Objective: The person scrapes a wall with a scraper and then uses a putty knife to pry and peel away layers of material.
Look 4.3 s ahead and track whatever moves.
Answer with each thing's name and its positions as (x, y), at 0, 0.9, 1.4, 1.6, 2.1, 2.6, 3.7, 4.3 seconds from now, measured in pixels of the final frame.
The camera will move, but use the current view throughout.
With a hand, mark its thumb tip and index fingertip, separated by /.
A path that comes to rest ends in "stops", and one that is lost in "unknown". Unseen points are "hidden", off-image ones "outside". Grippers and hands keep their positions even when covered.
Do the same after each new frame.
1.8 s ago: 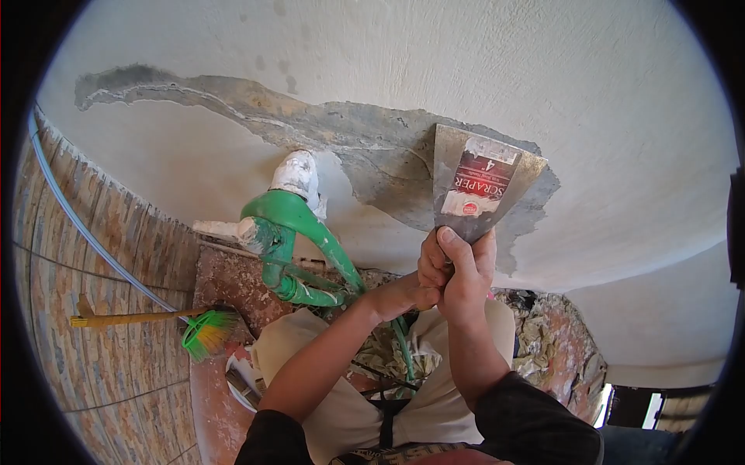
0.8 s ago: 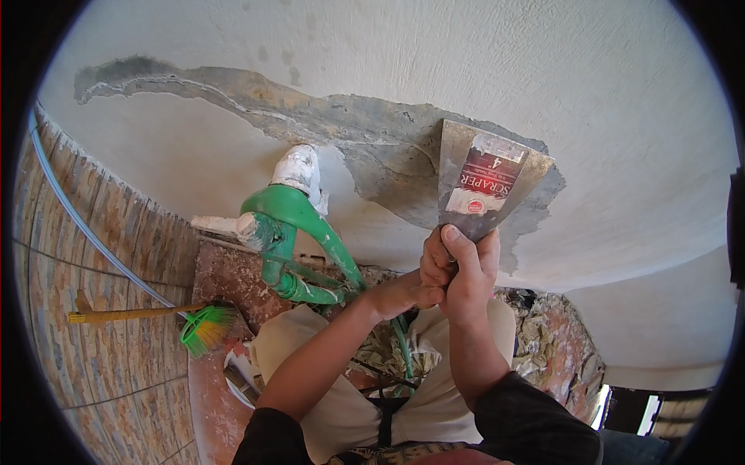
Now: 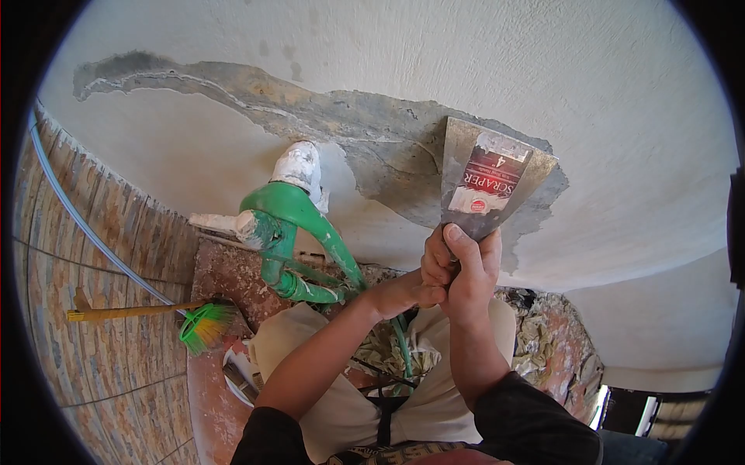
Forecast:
left hand: (438, 292)/(453, 286) (439, 292)/(455, 285) (439, 293)/(456, 285) (439, 292)/(455, 286) (440, 293)/(451, 290) (432, 294)/(450, 270) (436, 300)/(460, 285) unknown
right hand: (452, 225)/(456, 214) (452, 226)/(454, 214) (450, 226)/(453, 215) (450, 226)/(453, 215) (451, 226)/(453, 213) (466, 224)/(460, 207) (466, 209)/(464, 198) (455, 210)/(461, 197)

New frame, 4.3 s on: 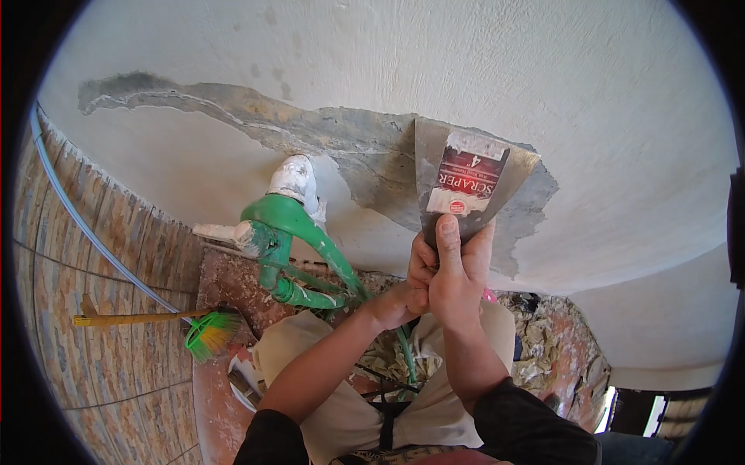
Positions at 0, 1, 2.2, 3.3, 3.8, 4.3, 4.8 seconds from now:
metal scraper with red label and yellow handle: (462, 194) (447, 192) (431, 182) (481, 197) (476, 203) (418, 187) (426, 182)
right hand: (444, 216)/(451, 204) (431, 216)/(435, 209) (416, 205)/(422, 200) (408, 257)/(416, 232) (388, 273)/(400, 235) (377, 253)/(377, 249) (376, 247)/(378, 237)

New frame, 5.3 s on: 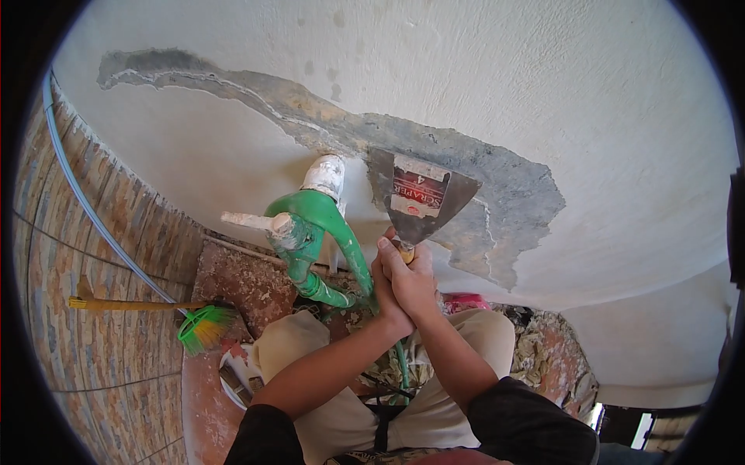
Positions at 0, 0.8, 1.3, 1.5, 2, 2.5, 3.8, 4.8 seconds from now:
metal scraper with red label and yellow handle: (414, 202) (435, 214) (420, 206) stops
left hand: (384, 255)/(410, 248) (392, 264)/(380, 258) (400, 268)/(397, 271) (399, 267)/(397, 270) (398, 265)/(394, 263) (395, 268)/(393, 275) (391, 268)/(390, 278) (376, 247)/(407, 251)
right hand: (385, 241)/(392, 243) (390, 238)/(396, 258) (379, 240)/(387, 260) stops

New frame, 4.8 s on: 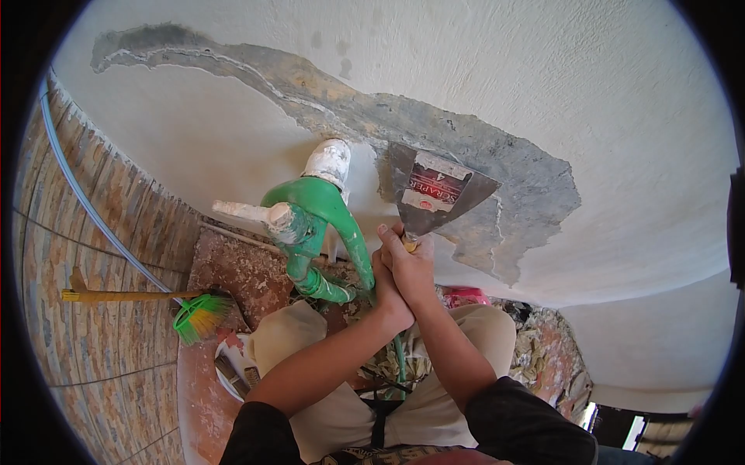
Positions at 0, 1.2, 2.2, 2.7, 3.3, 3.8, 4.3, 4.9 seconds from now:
metal scraper with red label and yellow handle: (431, 195) (430, 195) (430, 195) (430, 195) (430, 195) (431, 184) (446, 176) (444, 194)
left hand: (380, 239)/(412, 244) (397, 244)/(405, 246) (404, 244)/(409, 244) (390, 253)/(385, 261) (386, 244)/(381, 258) (391, 241)/(423, 254) (387, 244)/(416, 234) (400, 263)/(451, 256)
right hand: (382, 230)/(391, 248) (381, 231)/(382, 246) (380, 230)/(380, 244) (380, 230)/(381, 244) (381, 230)/(381, 244) (388, 226)/(395, 246) (427, 239)/(400, 246) (414, 267)/(386, 271)

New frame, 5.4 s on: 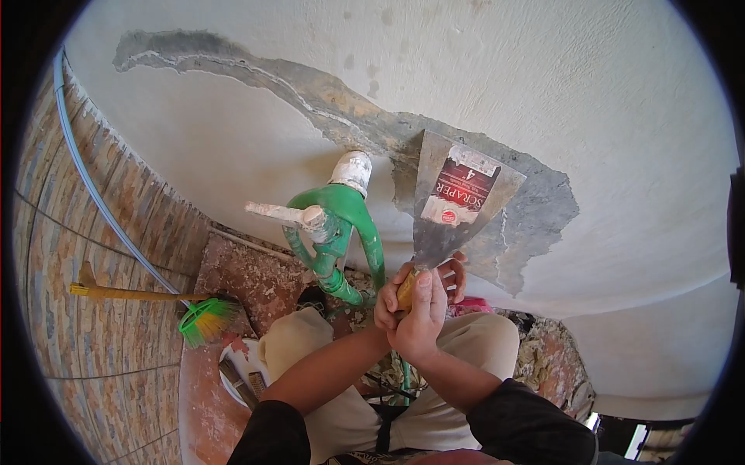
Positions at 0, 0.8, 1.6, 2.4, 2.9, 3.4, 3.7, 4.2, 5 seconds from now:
metal scraper with red label and yellow handle: (453, 206) (461, 203) (470, 203) (442, 193) (434, 205) (441, 207) (430, 203) (441, 188) (448, 184)
left hand: (412, 271)/(459, 264) (432, 275)/(458, 256) (414, 259)/(459, 263) (459, 259)/(472, 263) (447, 254)/(458, 250) (441, 252)/(460, 255) (444, 248)/(462, 253) (454, 261)/(468, 265) (449, 269)/(467, 261)
right hand: (420, 273)/(396, 275) (424, 276)/(422, 248) (446, 267)/(429, 245) (453, 258)/(444, 247) (462, 276)/(458, 251) (466, 276)/(464, 249) (465, 270)/(456, 249) (456, 260)/(447, 252) (449, 257)/(438, 247)

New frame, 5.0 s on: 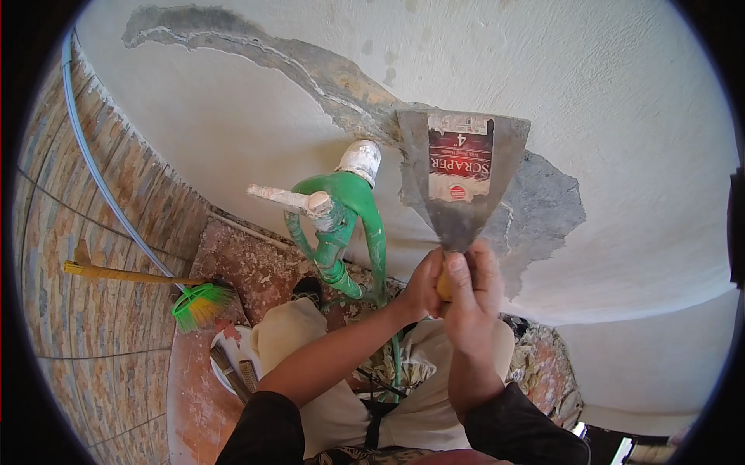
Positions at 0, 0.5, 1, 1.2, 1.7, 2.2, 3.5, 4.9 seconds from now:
metal scraper with red label and yellow handle: (458, 180) (446, 188) (443, 186) (441, 188) (443, 187) stops
left hand: (451, 268)/(469, 261) (442, 248)/(469, 265) (430, 248)/(470, 268) (422, 248)/(471, 269) (450, 250)/(471, 269) (447, 248)/(471, 268) (429, 249)/(467, 264) (447, 250)/(469, 268)
right hand: (454, 255)/(443, 245) (416, 258)/(421, 230) (419, 260)/(430, 229) (413, 265)/(421, 234) (416, 257)/(408, 233) (418, 262)/(408, 234) (424, 257)/(411, 239) (424, 251)/(408, 246)

